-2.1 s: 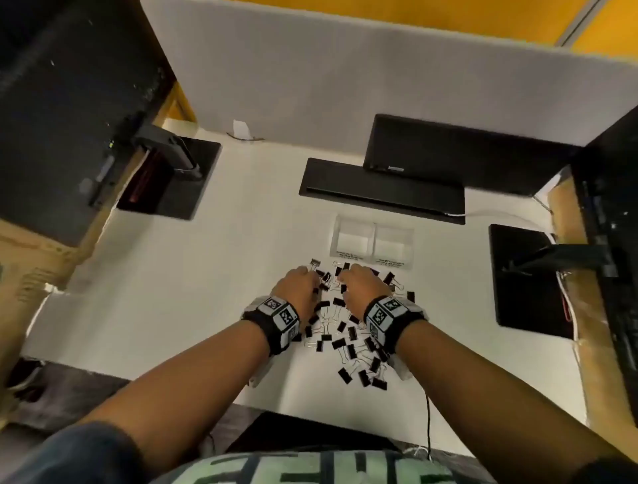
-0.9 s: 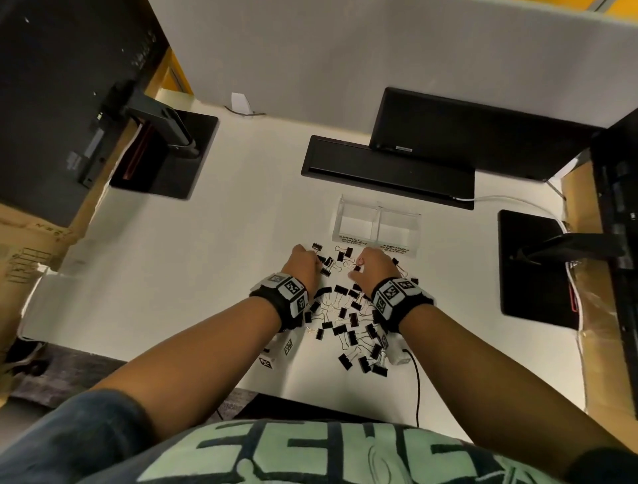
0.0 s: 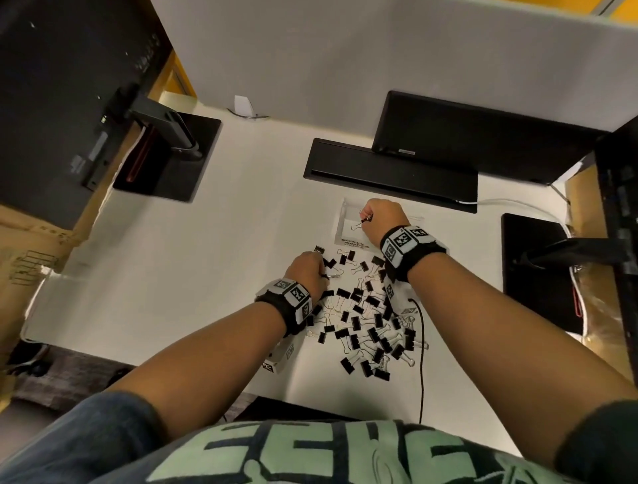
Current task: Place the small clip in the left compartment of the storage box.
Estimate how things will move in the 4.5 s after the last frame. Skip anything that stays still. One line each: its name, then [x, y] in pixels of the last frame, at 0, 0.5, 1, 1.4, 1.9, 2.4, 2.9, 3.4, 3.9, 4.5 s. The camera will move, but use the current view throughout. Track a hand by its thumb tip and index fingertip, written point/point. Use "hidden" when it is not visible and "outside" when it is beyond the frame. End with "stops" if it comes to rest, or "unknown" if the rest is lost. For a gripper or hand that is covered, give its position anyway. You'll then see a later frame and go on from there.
small black binder clip: [325, 263] [326, 228] [363, 226] [346, 222] [346, 222] [346, 222] hidden hidden hidden hidden
small black binder clip: [351, 255] [351, 255] [353, 270] [355, 267] [366, 248] [363, 235] hidden hidden hidden hidden
small black binder clip: hidden [325, 262] [325, 262] [325, 262] [323, 261] [320, 261] [347, 213] [357, 227] hidden hidden
left hand: [324, 279]/[322, 274] [332, 229]/[335, 223] [354, 226]/[367, 224] [323, 247]/[325, 246] [324, 266]/[325, 255] [320, 264]/[323, 259] [351, 215]/[349, 210] [354, 228]/[360, 220] [332, 273]/[339, 267] [325, 286]/[335, 273]
right hand: [371, 219]/[362, 217] [362, 276]/[340, 251] [358, 275]/[350, 265] [356, 269]/[351, 266] [375, 244]/[363, 240] [380, 218]/[371, 213] [370, 275]/[367, 262] [370, 272]/[368, 271] [368, 278]/[358, 278] [358, 292]/[359, 285]

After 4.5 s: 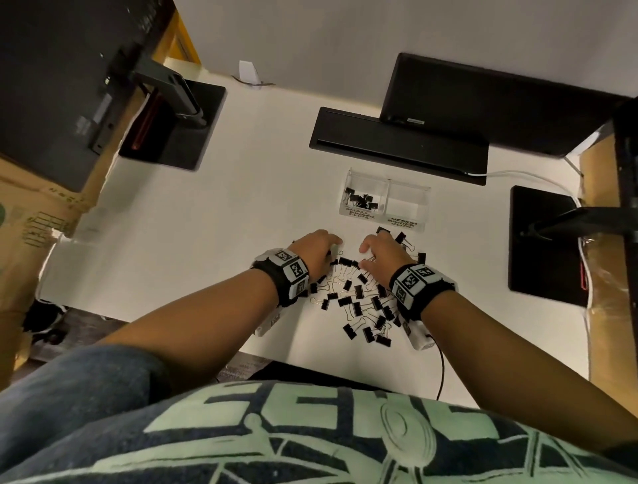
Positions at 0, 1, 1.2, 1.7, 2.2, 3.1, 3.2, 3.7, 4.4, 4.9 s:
small black binder clip: [334, 263] [328, 256] [326, 253] [358, 191] [350, 191] hidden hidden hidden hidden hidden
small black binder clip: [356, 264] [356, 264] [356, 264] [356, 264] [363, 256] [321, 265] [322, 266] [369, 196] hidden hidden
small black binder clip: hidden hidden hidden [321, 264] [321, 264] [303, 257] [302, 256] [299, 251] [304, 249] [276, 237]
left hand: [329, 254]/[339, 242] [330, 258]/[330, 255] [331, 257]/[328, 253] [359, 192]/[356, 187] [344, 217]/[348, 215] [305, 263]/[302, 252] [305, 261]/[298, 253] [297, 254]/[296, 250] [297, 250]/[300, 248] [280, 238]/[295, 241]
right hand: [361, 261]/[363, 254] [378, 191]/[365, 185] [379, 195]/[363, 184] [359, 262]/[362, 254] [365, 258]/[362, 252] [321, 265]/[328, 258] [324, 266]/[327, 263] [362, 196]/[365, 191] [336, 242]/[328, 238] [324, 269]/[321, 260]

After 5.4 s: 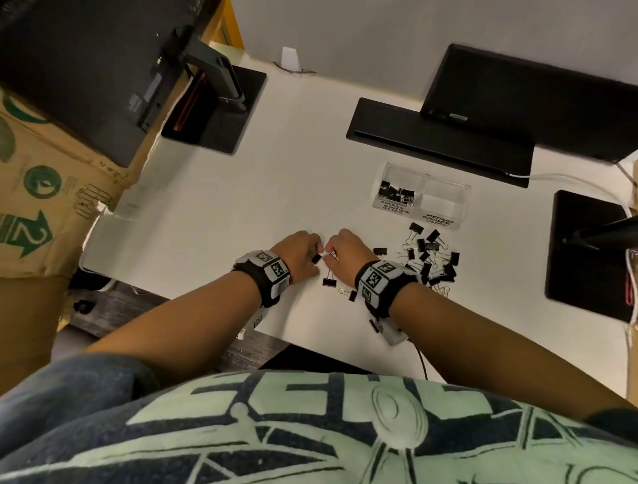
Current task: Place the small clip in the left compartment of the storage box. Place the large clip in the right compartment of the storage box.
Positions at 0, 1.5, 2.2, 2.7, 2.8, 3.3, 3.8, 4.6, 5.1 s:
small black binder clip: hidden [362, 287] [362, 287] [362, 287] [362, 287] [362, 283] [407, 221] [411, 189] hidden
small black binder clip: [353, 295] [353, 295] [353, 295] [353, 295] [353, 295] [353, 295] [354, 294] [379, 201] [405, 190]
left hand: [317, 269]/[319, 253] [406, 186]/[414, 182] [361, 257]/[364, 254] [346, 273]/[346, 262] [343, 269]/[347, 267] [341, 271]/[348, 284] [356, 303]/[357, 287] [392, 211]/[387, 204] [405, 191]/[407, 180]
right hand: [327, 252]/[327, 249] [410, 244]/[396, 245] [381, 277]/[370, 269] [393, 257]/[383, 245] [382, 258]/[376, 255] [363, 286]/[359, 278] [413, 218]/[403, 220] [422, 190]/[407, 182] [399, 273]/[391, 263]

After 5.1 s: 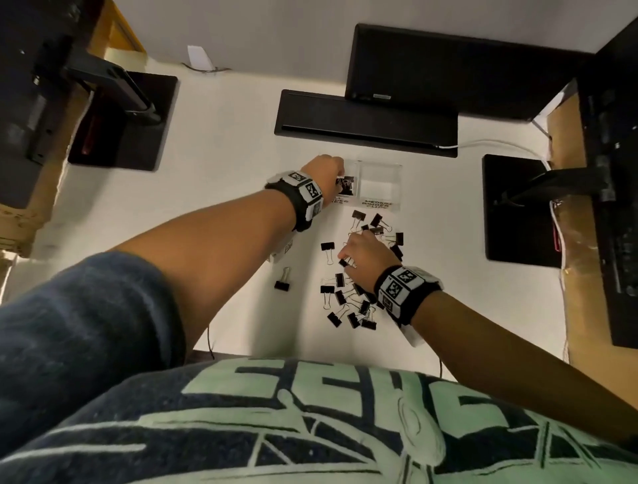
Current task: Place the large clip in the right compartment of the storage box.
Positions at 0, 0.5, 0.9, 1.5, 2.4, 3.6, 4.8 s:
small black binder clip: [344, 262] [356, 246] [393, 247] [387, 246] [386, 243] [332, 180] hidden
left hand: [339, 182]/[340, 170] [334, 255]/[341, 256] [347, 258]/[351, 243] [345, 252]/[348, 243] [351, 188]/[350, 189] [353, 286]/[361, 276] [368, 277]/[367, 265]
right hand: [348, 264]/[339, 255] [356, 249]/[358, 241] [389, 239]/[383, 243] [371, 257]/[375, 248] [369, 249]/[374, 246] [338, 182]/[325, 175] [378, 269]/[381, 263]

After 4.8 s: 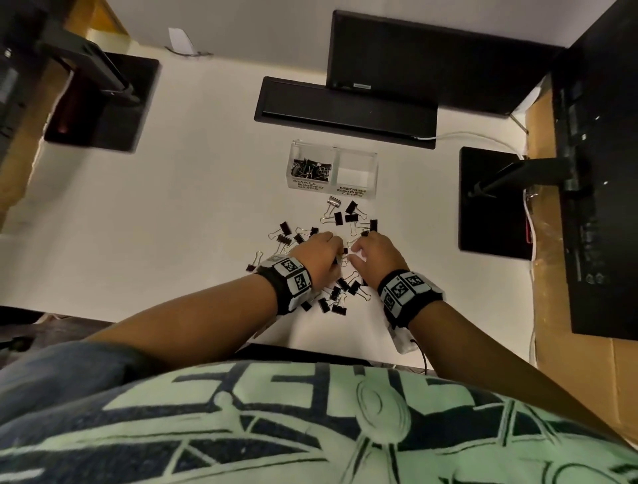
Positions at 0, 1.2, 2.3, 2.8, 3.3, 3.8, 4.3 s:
left hand: [339, 262]/[339, 252] [345, 283]/[350, 279] [315, 261]/[319, 250] [295, 247]/[298, 243] [288, 244]/[294, 224] [263, 199]/[273, 198] [300, 163]/[317, 143]
right hand: [350, 255]/[354, 250] [378, 250]/[373, 253] [334, 291]/[341, 285] [362, 238]/[367, 231] [341, 178]/[334, 175] [304, 161]/[296, 152] [351, 197]/[336, 196]

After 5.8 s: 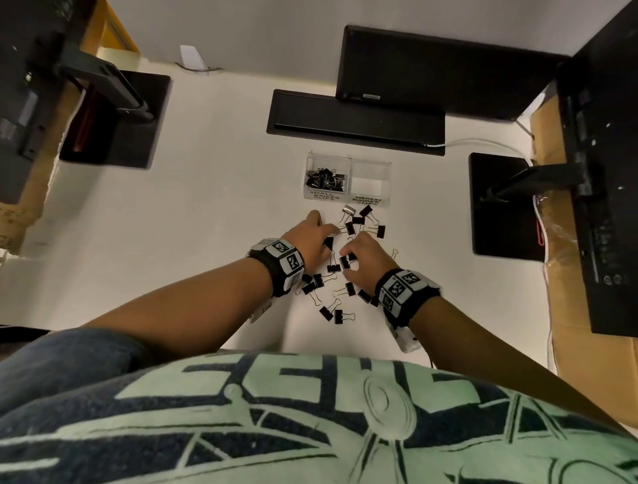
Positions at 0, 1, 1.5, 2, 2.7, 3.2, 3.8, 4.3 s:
large black binder clip: [350, 257] [365, 167] [380, 180] [380, 180] [380, 180] [380, 180] hidden hidden
large black binder clip: [329, 242] [326, 238] [363, 170] [357, 177] [351, 186] [351, 186] [351, 186] hidden
large black binder clip: [381, 232] [381, 232] [381, 232] [380, 232] [369, 242] [376, 227] [374, 176] [379, 182]
large black binder clip: [350, 229] [350, 229] [350, 229] [350, 229] [344, 216] [346, 218] [337, 227] [366, 172]
left hand: [328, 247]/[337, 229] [328, 241]/[328, 232] [369, 171]/[371, 162] [366, 194]/[376, 189] [341, 239]/[344, 231] [341, 228]/[347, 206] [328, 233]/[334, 225] [367, 177]/[370, 168]
right hand: [346, 268]/[342, 254] [363, 175]/[368, 163] [396, 193]/[390, 188] [380, 236]/[371, 224] [370, 243]/[364, 243] [369, 226]/[367, 227] [369, 175]/[369, 170] [386, 223]/[380, 224]

